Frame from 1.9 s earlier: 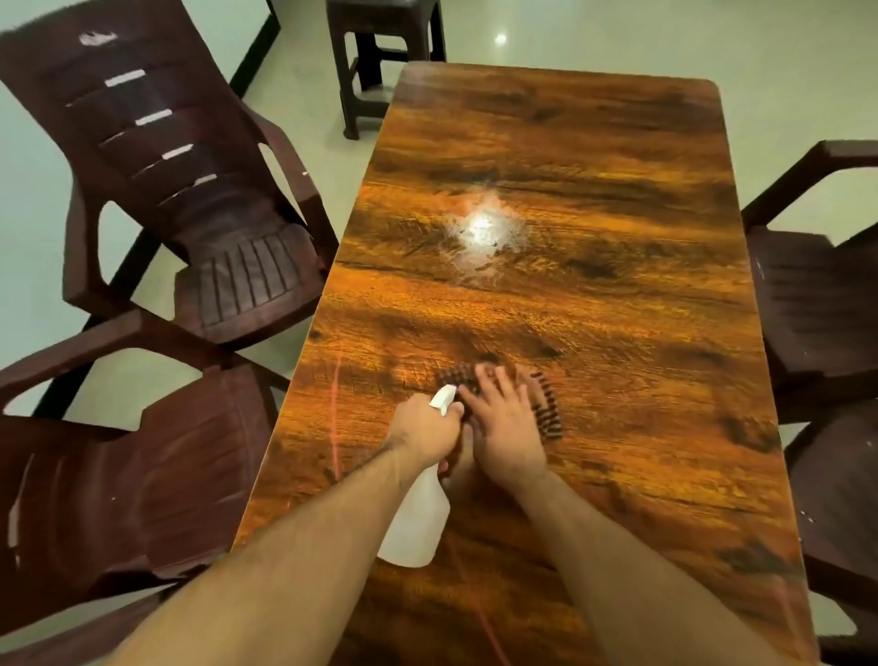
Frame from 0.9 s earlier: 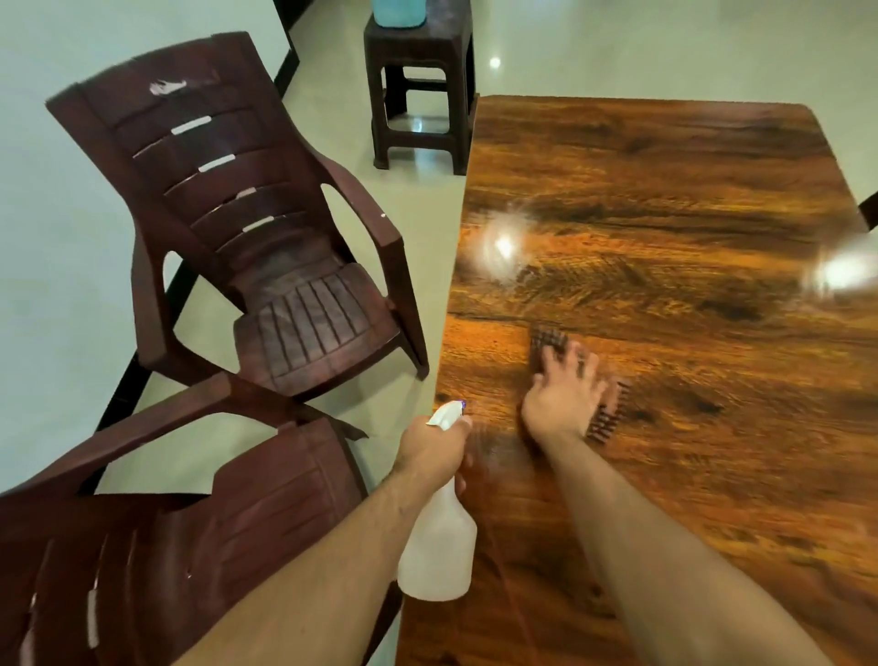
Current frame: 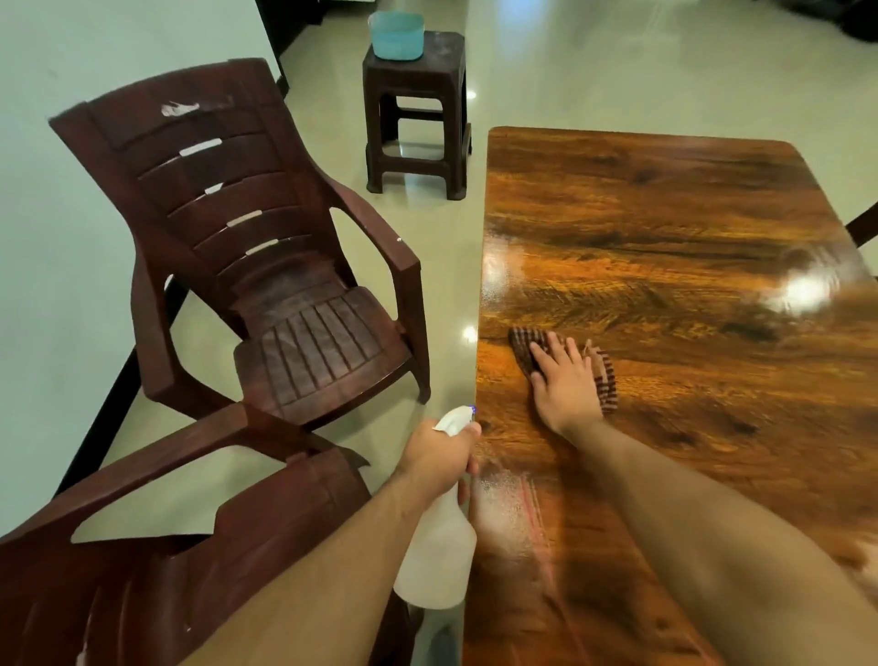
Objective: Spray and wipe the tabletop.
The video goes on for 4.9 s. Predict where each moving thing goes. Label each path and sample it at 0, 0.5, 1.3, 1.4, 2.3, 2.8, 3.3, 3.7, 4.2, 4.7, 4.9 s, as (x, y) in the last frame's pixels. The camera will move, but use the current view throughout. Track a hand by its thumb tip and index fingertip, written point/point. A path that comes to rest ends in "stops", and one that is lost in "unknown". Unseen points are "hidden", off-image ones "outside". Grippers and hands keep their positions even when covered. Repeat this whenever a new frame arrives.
white spray bottle: (440, 526) (439, 595) outside outside outside outside outside outside outside outside outside
brown checkered cloth: (564, 365) (603, 439) (522, 556) (551, 582) (746, 628) outside outside outside outside outside outside
left hand: (470, 426)/(469, 443) (490, 505)/(477, 516) (493, 617)/(483, 651) (498, 629)/(487, 657) outside outside outside outside outside outside outside
right hand: (535, 372)/(534, 341) (581, 462)/(554, 428) (500, 610)/(465, 565) (534, 633)/(491, 603) (748, 662)/(705, 603) outside/(845, 642) outside/(853, 655) outside outside outside outside

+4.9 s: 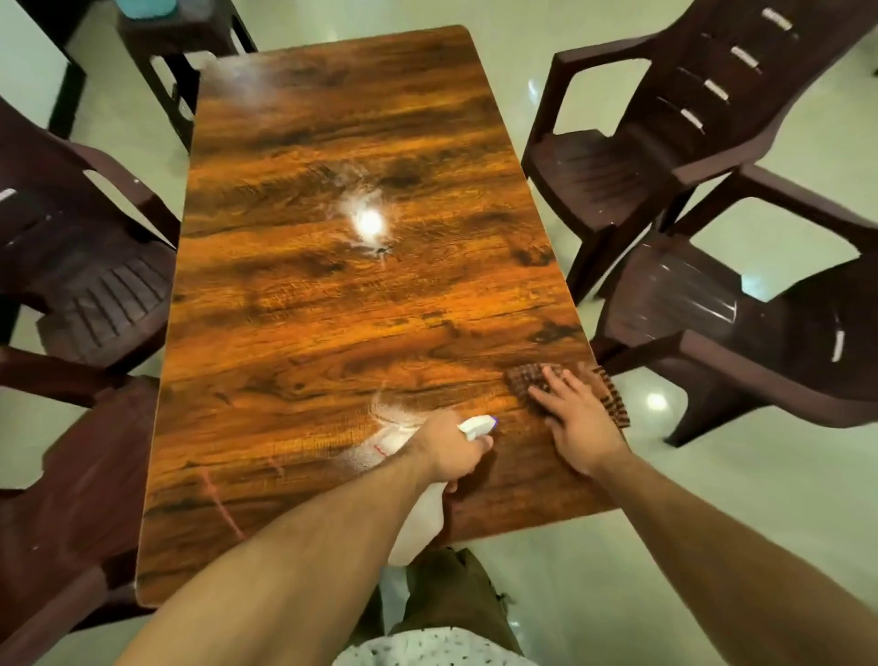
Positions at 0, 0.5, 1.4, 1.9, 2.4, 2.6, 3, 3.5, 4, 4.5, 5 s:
white spray bottle: (429, 503) (441, 545) (370, 547) (346, 568) (295, 614) (266, 654) outside outside outside outside outside
brown checkered cloth: (569, 391) (572, 462) (582, 384) (513, 413) (428, 504) (486, 455) (378, 502) (371, 426) (348, 441) (258, 570) (207, 470)
left hand: (486, 441)/(468, 451) (506, 485)/(491, 489) (411, 460)/(402, 480) (394, 491)/(384, 502) (339, 523)/(334, 538) (311, 551)/(313, 563) (270, 559)/(265, 584) (201, 560)/(201, 585) (191, 561)/(191, 589) (141, 560)/(153, 577) (111, 590)/(121, 608)
right hand: (549, 424)/(529, 394) (557, 496)/(528, 458) (540, 388)/(547, 361) (504, 447)/(482, 421) (432, 552)/(402, 526) (462, 473)/(455, 441) (352, 552)/(343, 513) (335, 446)/(345, 413) (339, 461)/(324, 434) (276, 613)/(235, 621) (199, 516)/(163, 496)

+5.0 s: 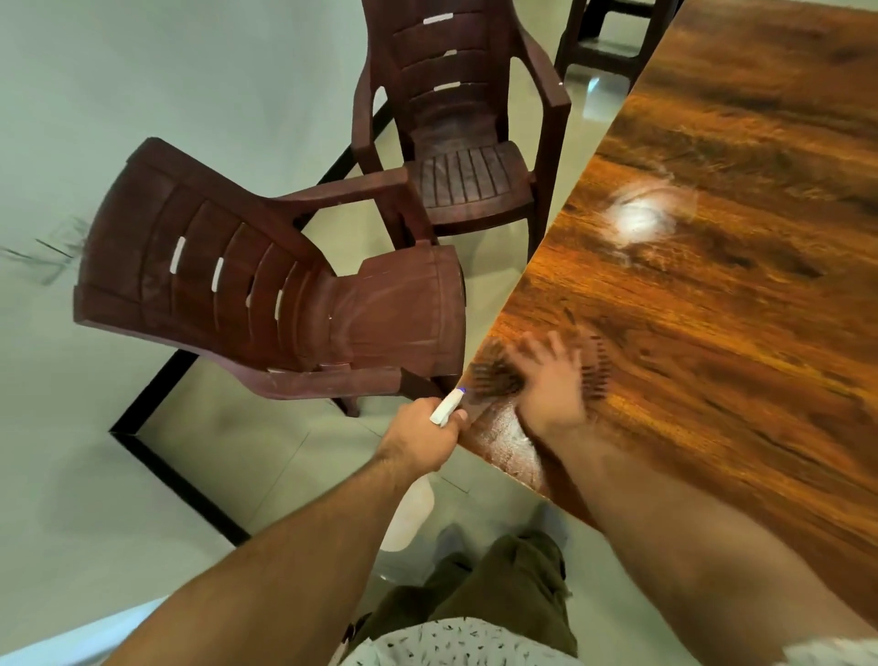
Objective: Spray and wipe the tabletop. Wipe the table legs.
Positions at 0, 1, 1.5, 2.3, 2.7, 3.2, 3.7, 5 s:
white spray bottle: (417, 490) (431, 498) (492, 558) outside (505, 655) (508, 524) (521, 433) (529, 427)
brown checkered cloth: (542, 368) (615, 443) (654, 517) (632, 558) (589, 577) (557, 487) (552, 444) (559, 388)
left hand: (460, 408)/(455, 425) (477, 421)/(469, 443) (566, 495)/(546, 515) (598, 597)/(587, 590) (551, 583)/(540, 587) (532, 502)/(528, 487) (532, 438)/(534, 432) (540, 402)/(537, 408)
right hand: (515, 398)/(497, 362) (609, 459)/(611, 442) (668, 543)/(670, 510) (592, 622)/(579, 596) (597, 603)/(597, 568) (564, 501)/(572, 493) (564, 451)/(560, 435) (562, 397)/(556, 378)

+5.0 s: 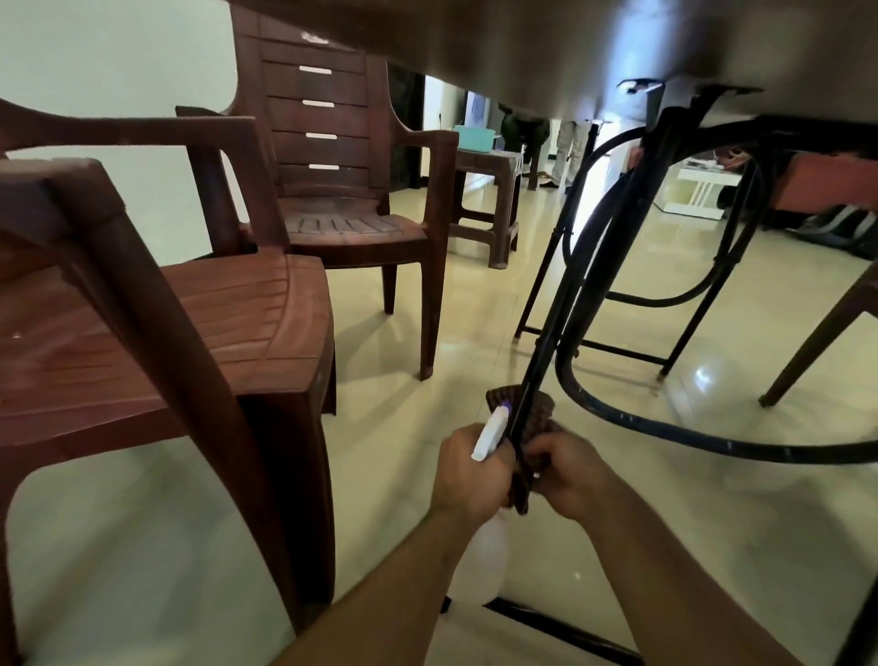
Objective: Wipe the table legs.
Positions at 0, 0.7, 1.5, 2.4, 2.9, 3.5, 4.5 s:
white spray bottle: (483, 529) (438, 655) (479, 547) (492, 540) (497, 545) (479, 542) (463, 562)
brown checkered cloth: (524, 428) (521, 426) (572, 369) (543, 270) (555, 356) (525, 366) (529, 427)
left hand: (497, 454)/(494, 473) (459, 574)/(461, 582) (482, 468)/(488, 478) (495, 458)/(501, 467) (503, 461)/(508, 473) (484, 462)/(486, 474) (471, 483)/(471, 498)
right hand: (534, 446)/(514, 410) (528, 457)/(513, 415) (559, 354)/(571, 331) (569, 345)/(542, 314) (564, 382)/(555, 344) (542, 399)/(532, 344) (541, 424)/(560, 395)

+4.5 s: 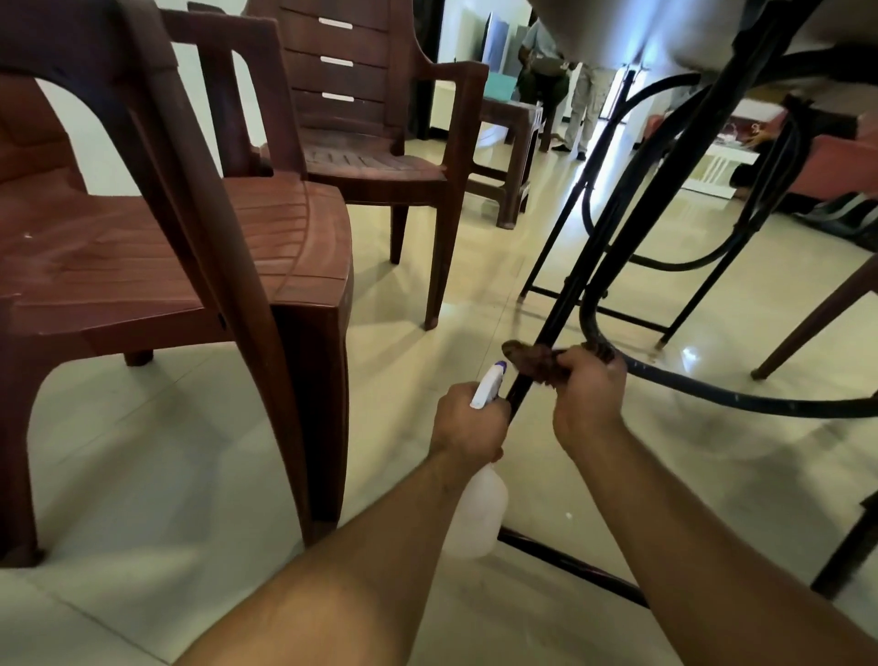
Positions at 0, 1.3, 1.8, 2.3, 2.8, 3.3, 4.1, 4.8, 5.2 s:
white spray bottle: (479, 479) (453, 480) (453, 488) (431, 478) (422, 530) (410, 536) (433, 554) (434, 606) (421, 622)
brown checkered cloth: (549, 363) (529, 386) (558, 330) (505, 432) (472, 465) (450, 512) (518, 504) (533, 521) (490, 509)
left hand: (490, 410)/(490, 422) (466, 414)/(467, 426) (467, 420)/(466, 429) (441, 470)/(443, 477) (434, 524)/(429, 526) (412, 540)/(395, 543) (431, 567)/(423, 560) (462, 561)/(455, 565) (446, 556)/(445, 567)
right hand: (562, 359)/(582, 335) (497, 420)/(490, 414) (559, 379)/(525, 342) (483, 488)/(476, 476) (490, 500)/(458, 483) (458, 541)/(433, 524) (531, 536)/(506, 506) (534, 527)/(524, 509) (476, 532)/(473, 503)

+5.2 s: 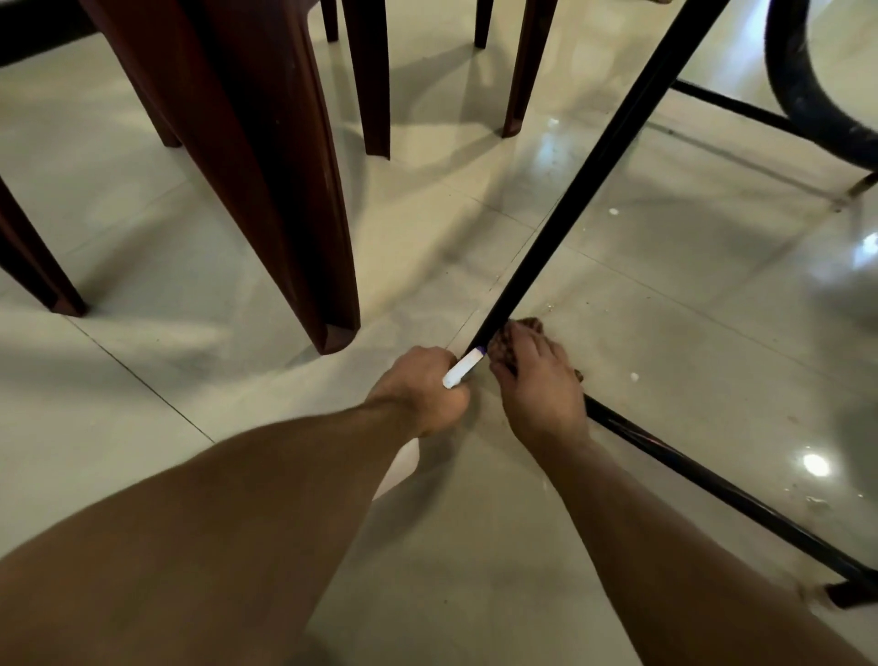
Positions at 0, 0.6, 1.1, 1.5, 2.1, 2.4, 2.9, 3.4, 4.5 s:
white spray bottle: (416, 439) (426, 431) (466, 460) (493, 464) (540, 501) (503, 489) (385, 429) (543, 489) (554, 494)
brown checkered cloth: (527, 343) (556, 385) (661, 438) (665, 424) (678, 457) (679, 448) (516, 367) (801, 520) (739, 517)
left hand: (458, 382)/(453, 392) (472, 374)/(460, 388) (515, 424)/(511, 432) (544, 428)/(542, 430) (589, 466)/(586, 477) (556, 435)/(547, 449) (435, 365)/(426, 379) (600, 434)/(595, 452) (625, 452)/(611, 461)
right hand: (502, 365)/(507, 333) (552, 419)/(535, 389) (663, 450)/(656, 424) (648, 430)/(649, 400) (696, 518)/(674, 464) (676, 473)/(668, 423) (534, 413)/(508, 399) (787, 565)/(769, 508) (732, 528)/(775, 515)

